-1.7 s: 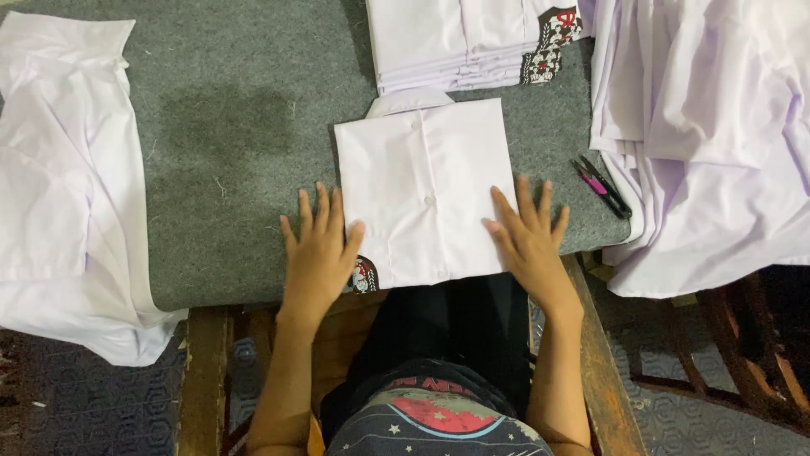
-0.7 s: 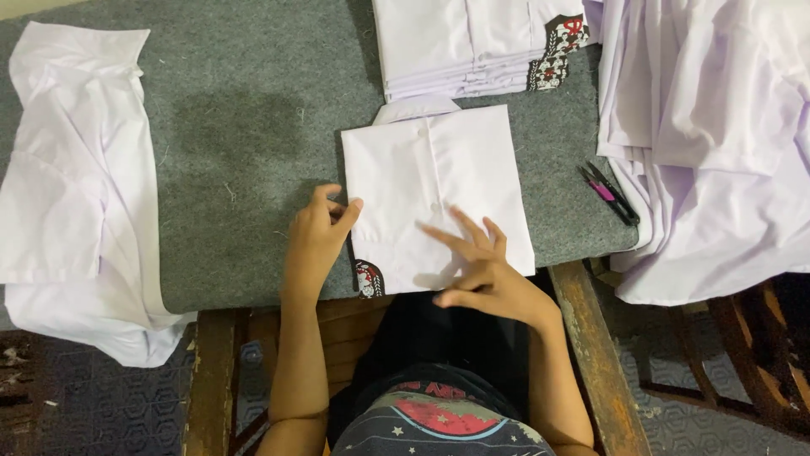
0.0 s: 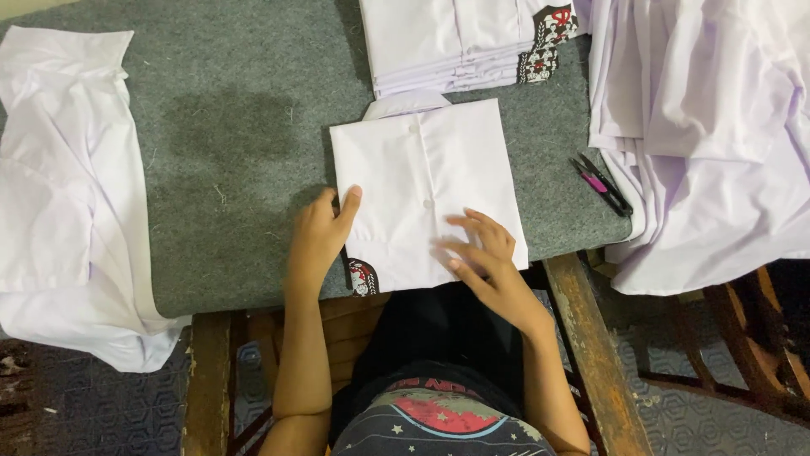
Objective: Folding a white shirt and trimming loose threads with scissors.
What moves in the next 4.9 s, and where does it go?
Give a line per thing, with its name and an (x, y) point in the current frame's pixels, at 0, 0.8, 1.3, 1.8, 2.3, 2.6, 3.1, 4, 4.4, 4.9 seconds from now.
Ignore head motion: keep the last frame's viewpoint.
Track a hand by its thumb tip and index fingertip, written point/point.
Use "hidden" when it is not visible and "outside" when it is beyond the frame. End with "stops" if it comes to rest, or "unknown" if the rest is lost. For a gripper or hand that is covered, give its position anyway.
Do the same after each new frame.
folded white shirt: (425, 195) (428, 194) (427, 198) (369, 169) (393, 186) (404, 190) (411, 194) (415, 197) stops
left hand: (359, 191)/(348, 215) (359, 194)/(349, 211) (369, 173)/(373, 182) (392, 88)/(375, 126) (464, 156)/(455, 143) (497, 173)/(486, 177) (329, 234)/(324, 229) (340, 282)/(337, 290) (334, 280)/(332, 297) (402, 211)/(382, 165)
right hand: (447, 266)/(434, 253) (450, 260)/(443, 225) (425, 211)/(431, 171) (416, 165)/(356, 162) (483, 164)/(460, 146) (498, 189)/(495, 176) (494, 213)/(504, 190) (510, 255)/(523, 242) (511, 257)/(525, 248) (436, 223)/(451, 178)

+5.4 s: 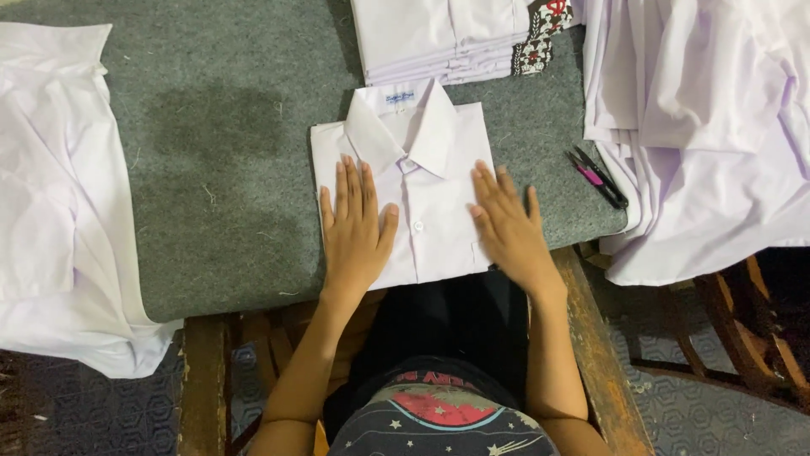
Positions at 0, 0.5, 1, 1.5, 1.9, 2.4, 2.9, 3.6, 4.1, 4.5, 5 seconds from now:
left hand: (395, 207)/(365, 164) (394, 209)/(366, 166) (388, 209)/(364, 166) (370, 151)/(341, 117) (337, 134)/(337, 130) (331, 125)/(322, 126) (330, 110)/(326, 116) (313, 119)/(317, 125) (317, 126)/(320, 130) (321, 116)/(324, 106) (444, 148)/(460, 117)
right hand: (468, 206)/(471, 173) (464, 204)/(457, 169) (465, 202)/(456, 181) (415, 147)/(421, 111) (475, 113)/(472, 101) (466, 112)/(477, 104) (475, 87)/(479, 95) (478, 93)/(482, 100) (467, 96)/(472, 98) (466, 94)/(471, 96) (470, 103)/(475, 96)

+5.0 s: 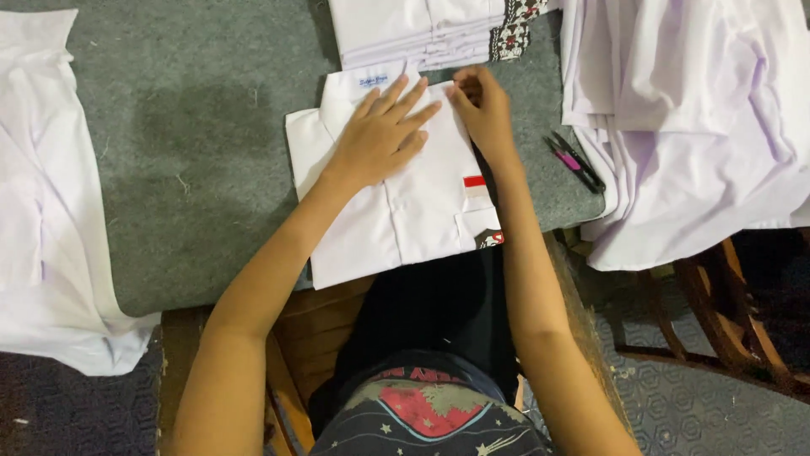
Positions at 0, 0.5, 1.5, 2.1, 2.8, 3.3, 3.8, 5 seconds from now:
left hand: (423, 133)/(439, 102) (419, 133)/(435, 101) (418, 132)/(434, 102) (418, 133)/(434, 103) (419, 133)/(435, 104) (420, 133)/(436, 104) (420, 134)/(436, 104) (399, 115)/(413, 80)
right hand: (449, 88)/(454, 81) (505, 230)/(500, 215) (495, 243)/(514, 236) (440, 240)/(435, 291) (400, 261)/(413, 298) (400, 259)/(419, 294) (425, 269)/(419, 290) (392, 234)/(373, 204)

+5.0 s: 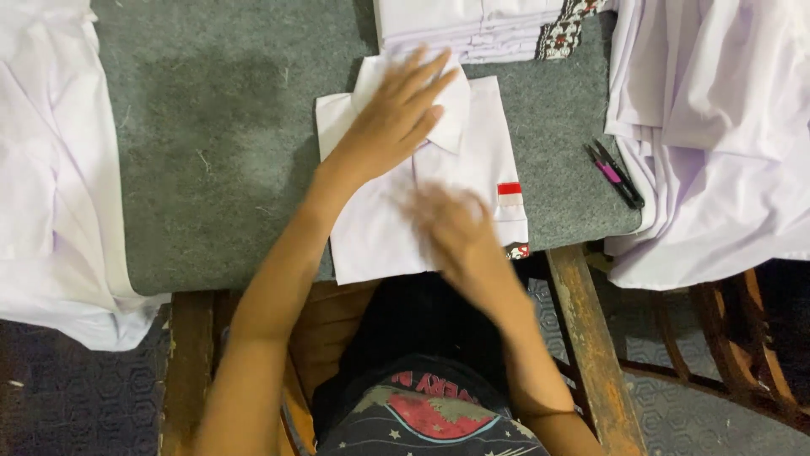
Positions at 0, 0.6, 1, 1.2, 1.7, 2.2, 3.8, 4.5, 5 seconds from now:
folded white shirt: (421, 179) (421, 179) (418, 180) (430, 182) outside outside outside stops
left hand: (440, 110)/(458, 73) (323, 127)/(310, 122) (330, 123)/(324, 154) (355, 129)/(320, 118) outside outside outside outside unknown
right hand: (423, 236)/(407, 203) (504, 131)/(511, 112) (482, 125)/(493, 130) (492, 126)/(494, 112) outside outside outside outside outside

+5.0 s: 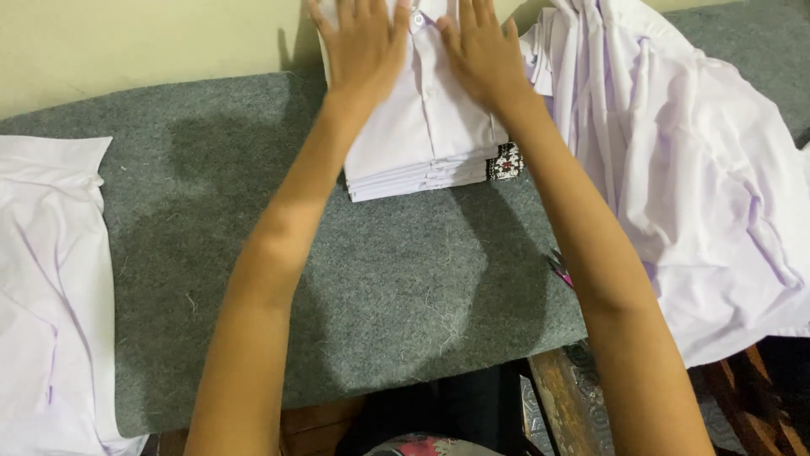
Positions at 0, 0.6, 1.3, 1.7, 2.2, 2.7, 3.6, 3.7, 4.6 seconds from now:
loose white shirt: (52, 301) (52, 301) (52, 301) (52, 301) (52, 301) (74, 306) (310, 274) (349, 262) (325, 295)
right hand: (439, 22)/outside (446, 70)/(458, 40) (373, 278)/(378, 239) (359, 272)/(360, 236) (156, 343)/(149, 313) (110, 341)/(107, 309) (274, 209)/(287, 199) (314, 206)/(334, 190) (262, 235)/(288, 214)

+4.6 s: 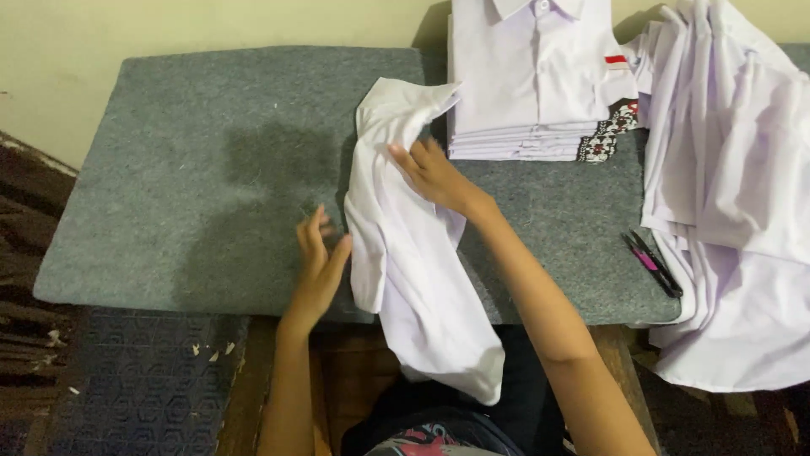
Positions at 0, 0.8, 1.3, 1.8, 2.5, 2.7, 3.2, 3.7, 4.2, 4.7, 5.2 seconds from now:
loose white shirt: (405, 237) (406, 240) (410, 232) (411, 249) (430, 246) (426, 243) (438, 254) (422, 265) (403, 238) (425, 239) (429, 245)
left hand: (351, 237)/(329, 209) (332, 196)/(327, 187) (249, 186)/(250, 173) (386, 248)/(375, 186) (409, 254)/(412, 219) (430, 338)/(430, 317) (316, 299)/(299, 318) (285, 262)/(263, 265) (277, 278)/(287, 275) (320, 321)/(340, 301) (275, 277)/(280, 272)
right hand: (395, 144)/(405, 144) (515, 178)/(513, 171) (639, 133)/(628, 118) (441, 212)/(449, 204) (515, 243)/(528, 251) (537, 237)/(566, 246) (616, 235)/(635, 244) (408, 245)/(391, 190) (416, 70)/(427, 84) (357, 91)/(373, 81) (438, 149)/(413, 132)

